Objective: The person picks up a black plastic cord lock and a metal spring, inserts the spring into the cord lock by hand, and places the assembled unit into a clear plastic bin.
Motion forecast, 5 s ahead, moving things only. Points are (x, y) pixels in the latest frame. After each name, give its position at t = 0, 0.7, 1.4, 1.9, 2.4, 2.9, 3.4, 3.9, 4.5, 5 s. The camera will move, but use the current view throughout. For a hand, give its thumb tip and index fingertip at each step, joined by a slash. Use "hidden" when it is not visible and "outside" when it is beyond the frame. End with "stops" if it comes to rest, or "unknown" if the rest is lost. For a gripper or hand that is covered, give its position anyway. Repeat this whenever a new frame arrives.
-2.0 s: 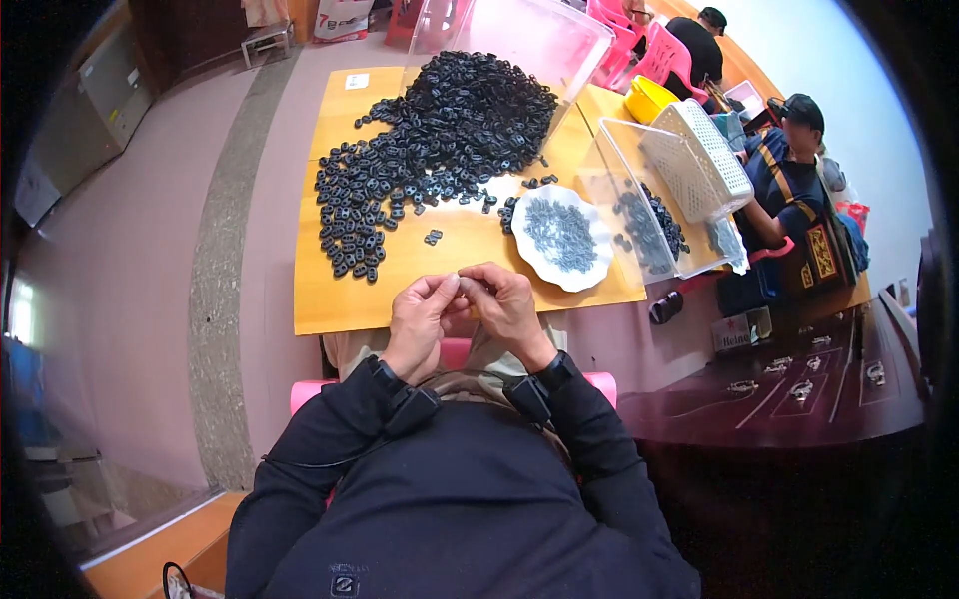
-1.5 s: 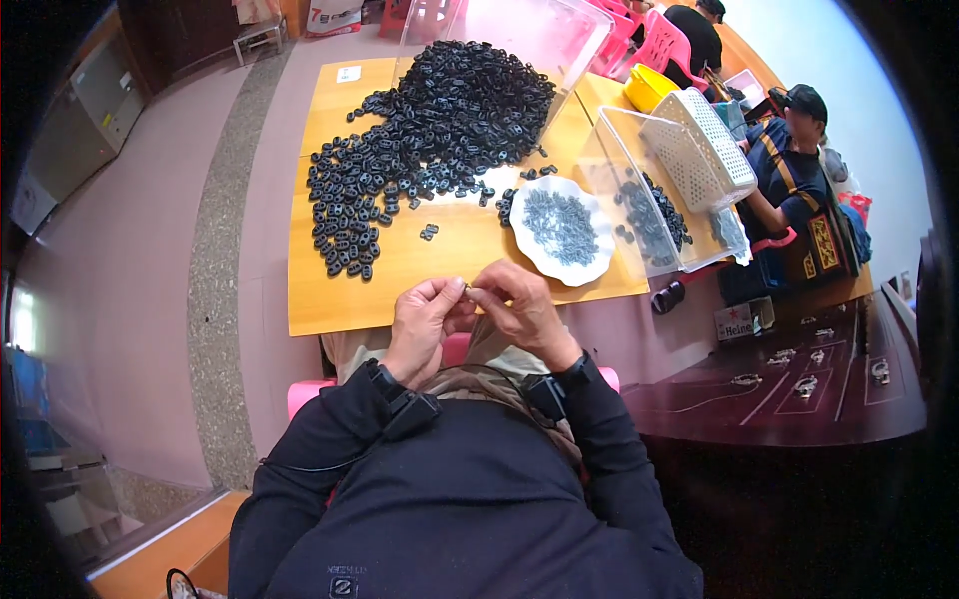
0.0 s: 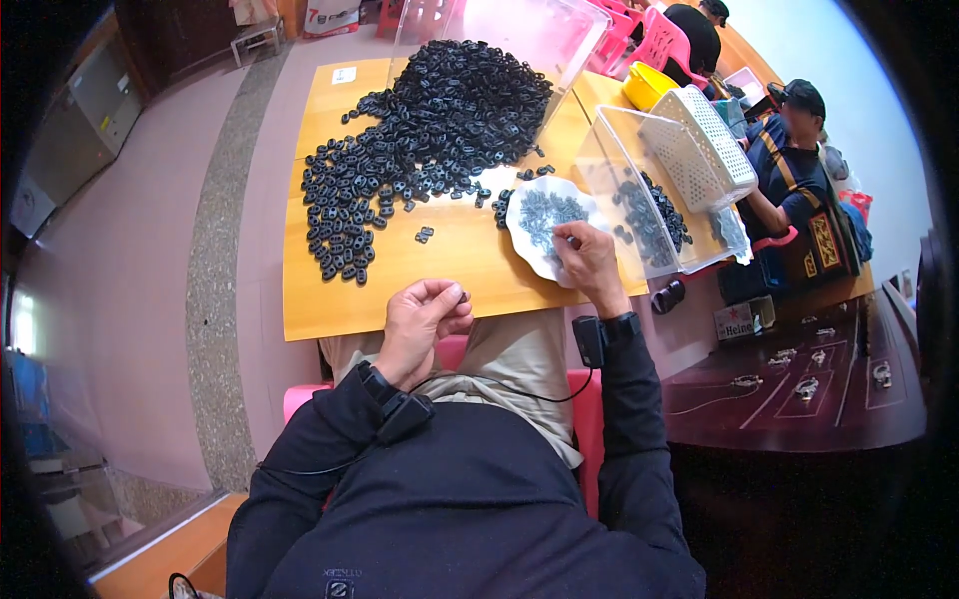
right hand: (560, 238)/(560, 233) (497, 275)/(497, 270) (478, 290)/(476, 280) (481, 286)/(476, 283) (480, 288)/(475, 287) (478, 291)/(473, 289) (474, 295)/(471, 294) (480, 287)/(472, 284) stops

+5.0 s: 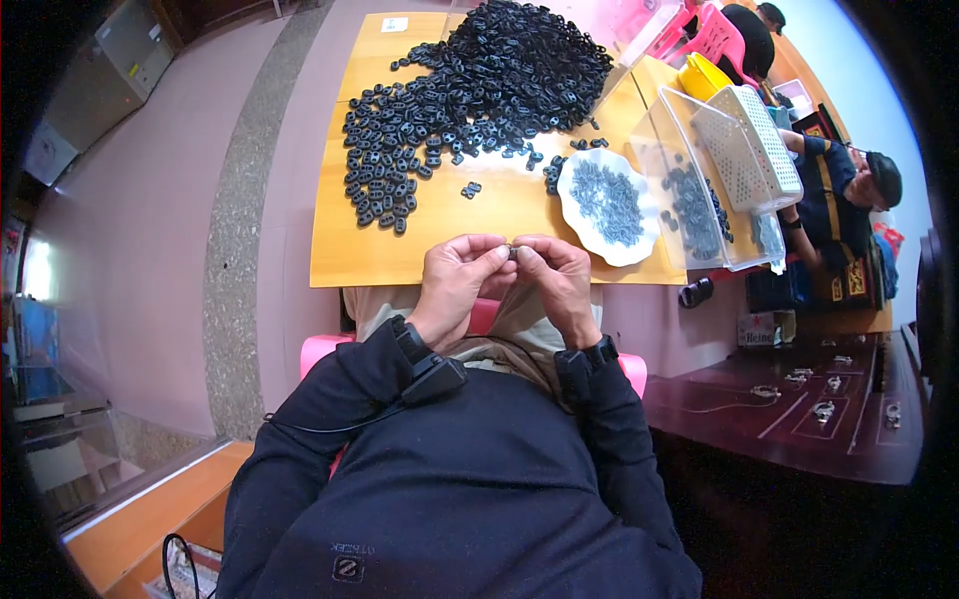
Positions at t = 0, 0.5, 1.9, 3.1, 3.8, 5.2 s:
small black cord lock plunger: (511, 252) (473, 228) (459, 221) (492, 240) (494, 245) (510, 254)
small metal spring: (514, 247) (477, 225) (463, 215) (494, 236) (496, 241) hidden
black plastic cord lock housing: hidden hidden (479, 174) (512, 237) (511, 240) (514, 254)
left hand: (501, 250)/(504, 242) (469, 230)/(468, 223) (452, 223)/(450, 217) (483, 240)/(485, 233) (485, 242)/(488, 236) (497, 251)/(502, 248)
right hand: (523, 252)/(515, 245) (492, 204)/(491, 197) (476, 186)/(475, 171) (514, 247)/(510, 224) (512, 250)/(509, 227) (514, 264)/(511, 243)

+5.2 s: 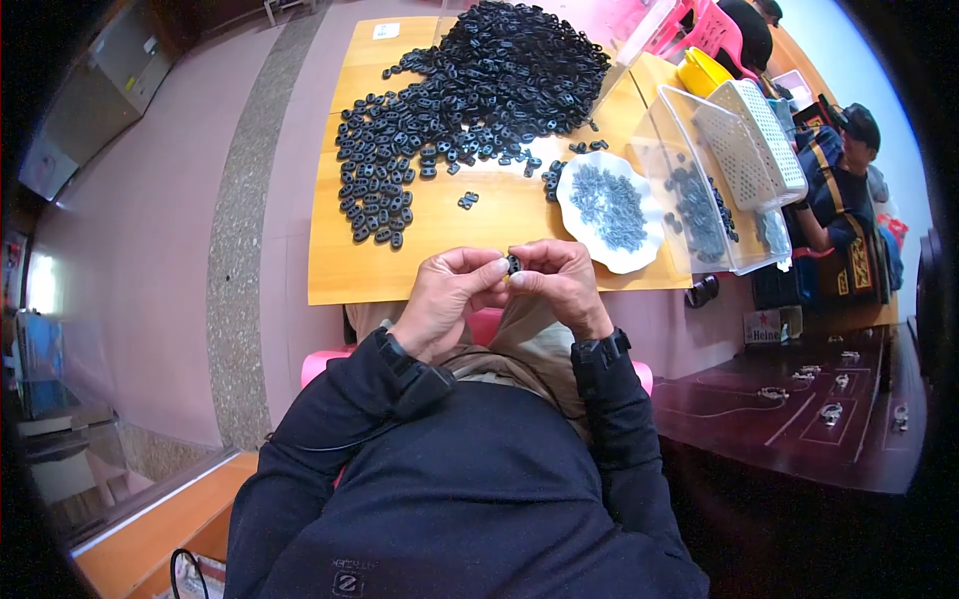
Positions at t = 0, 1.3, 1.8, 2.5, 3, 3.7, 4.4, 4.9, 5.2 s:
black plastic cord lock housing: (514, 265) (594, 230) hidden hidden hidden hidden hidden hidden hidden
small black cord lock plunger: (470, 198) (470, 198) (470, 198) (471, 202) (476, 219) hidden hidden hidden hidden
left hand: (497, 262)/(501, 258) (497, 261)/(504, 267) (500, 259)/(504, 262) (476, 241)/(475, 236) (469, 240)/(470, 232) (488, 251)/(492, 250) stops
right hand: (514, 275)/(510, 253) (594, 249)/(595, 221) (649, 202)/(649, 185) (487, 203)/(487, 200) (487, 225)/(491, 221) (598, 224)/(600, 213) (597, 218)/(597, 217) (595, 212)/(596, 208) (592, 214)/(593, 208)

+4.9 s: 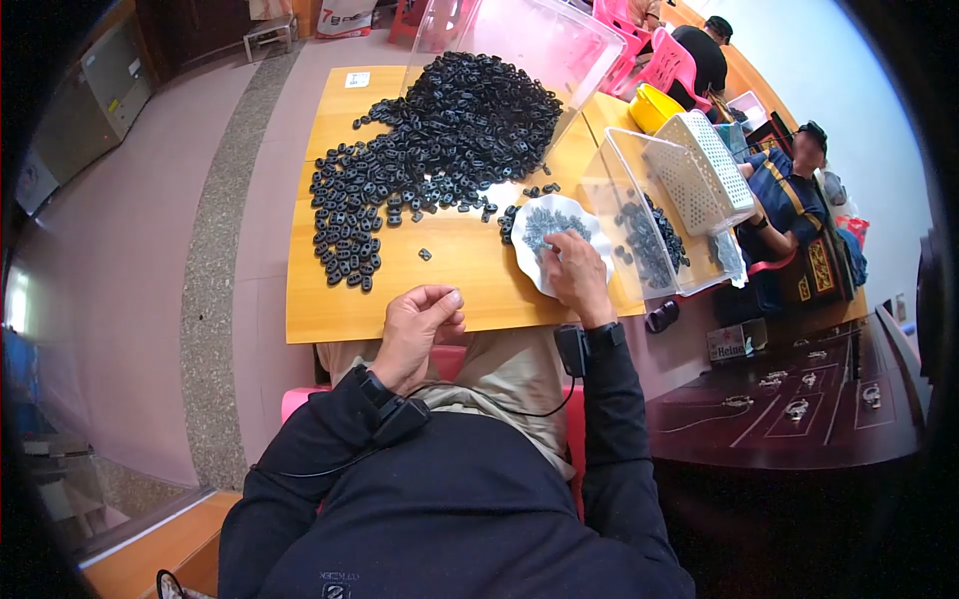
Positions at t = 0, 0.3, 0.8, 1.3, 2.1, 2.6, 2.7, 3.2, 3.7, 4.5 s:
small metal spring: hidden hidden hidden (554, 249) (546, 259) (489, 311) (488, 312) hidden hidden hidden
left hand: (455, 296)/(458, 295) (455, 297)/(458, 295) (457, 299)/(458, 298) (458, 299)/(459, 294) (471, 309)/(476, 308) (478, 310)/(485, 319) (477, 310)/(485, 320) (476, 312)/(480, 323) (472, 313)/(476, 321) (477, 312)/(485, 320)
right hand: (548, 251)/(549, 247) (545, 254)/(546, 248) (555, 253)/(555, 252) (557, 251)/(559, 252) (549, 263)/(549, 263) (494, 315)/(496, 312) (491, 316)/(495, 313) (487, 312)/(487, 318) (486, 319)/(483, 318) (503, 304)/(503, 298)

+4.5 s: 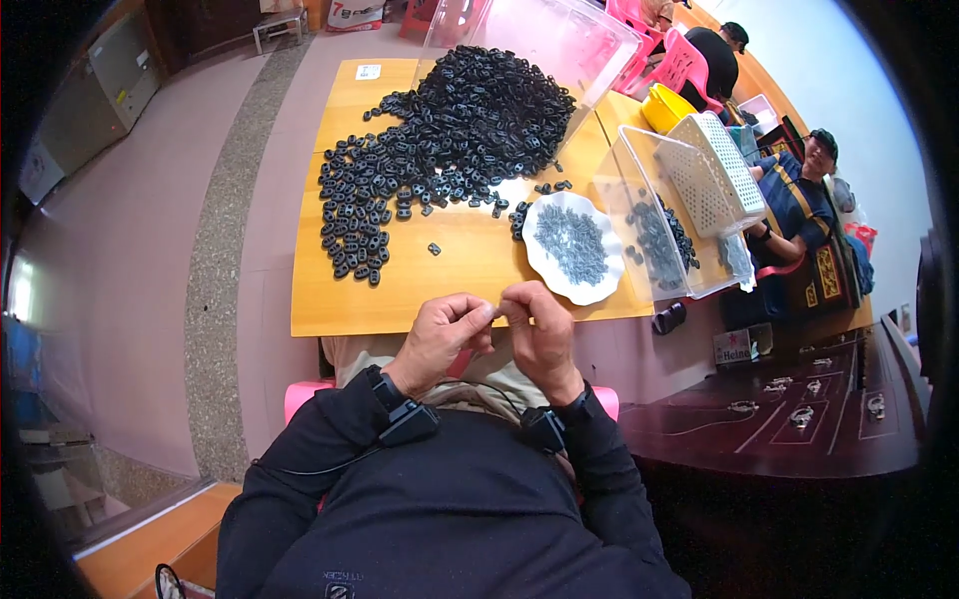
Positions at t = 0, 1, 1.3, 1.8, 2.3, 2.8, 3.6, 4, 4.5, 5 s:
small black cord lock plunger: hidden (482, 306) (480, 305) (481, 306) (482, 307) (483, 308) (480, 306) (477, 299) (441, 274) (430, 270)
small metal spring: hidden (489, 303) (486, 303) (484, 303) (484, 302) (486, 305) (482, 301) (480, 294) (445, 270) (433, 266)
left hand: (487, 309)/(494, 317) (473, 304)/(477, 300) (471, 303)/(476, 298) unknown
right hand: (513, 301)/(513, 295) (497, 303)/(493, 300) (493, 307)/(490, 305) (492, 308)/(490, 307) (492, 306)/(487, 305) (492, 309)/(489, 307) (489, 304)/(483, 304) (491, 298)/(482, 292) (460, 259)/(460, 252) (455, 239)/(456, 235)

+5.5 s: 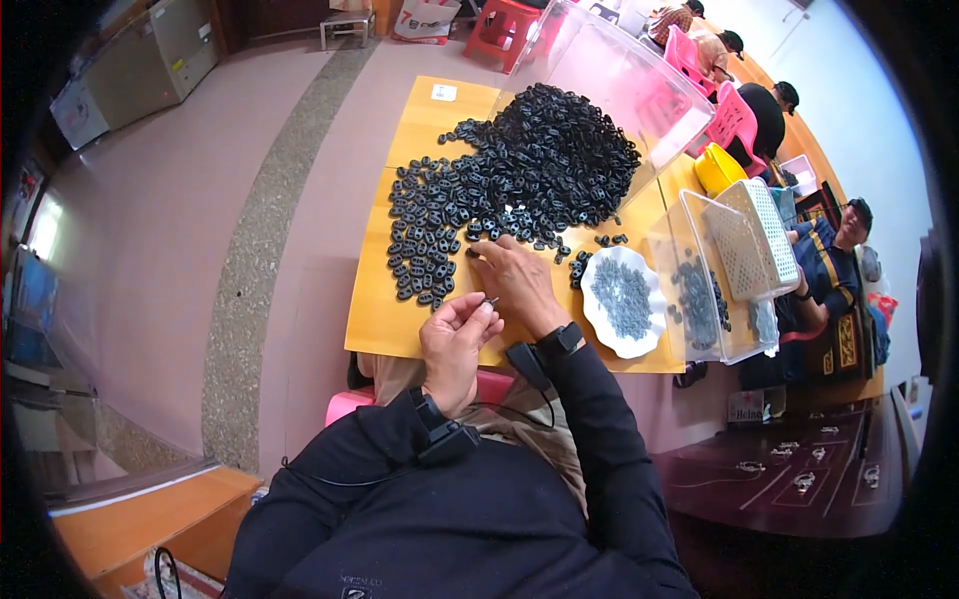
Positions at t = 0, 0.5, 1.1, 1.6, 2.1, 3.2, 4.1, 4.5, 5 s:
small black cord lock plunger: (490, 302) (493, 303) (501, 311) (502, 310) (500, 312) (509, 321) (520, 330) (522, 330) (528, 338)
small metal spring: (496, 298) (496, 301) (502, 308) (504, 308) (503, 309) (512, 319) hidden hidden hidden
black plastic cord lock housing: (472, 253) (516, 293) (518, 323) (513, 325) (516, 326) (528, 323) (525, 329) (526, 327) (533, 338)
left hand: (485, 306)/(483, 296) (487, 308)/(486, 299) (495, 315)/(494, 306) (498, 314)/(495, 305) (495, 317)/(493, 309) (503, 323)/(502, 315) (512, 329)/(515, 324) (515, 332)/(516, 325) (521, 339)/(522, 333)
right hand: (482, 261)/(482, 251) (520, 293)/(517, 282) (523, 331)/(517, 314) (520, 334)/(513, 316) (519, 334)/(519, 330) (531, 334)/(529, 314) (529, 339)/(527, 317) (529, 340)/(525, 318) (536, 345)/(530, 324)

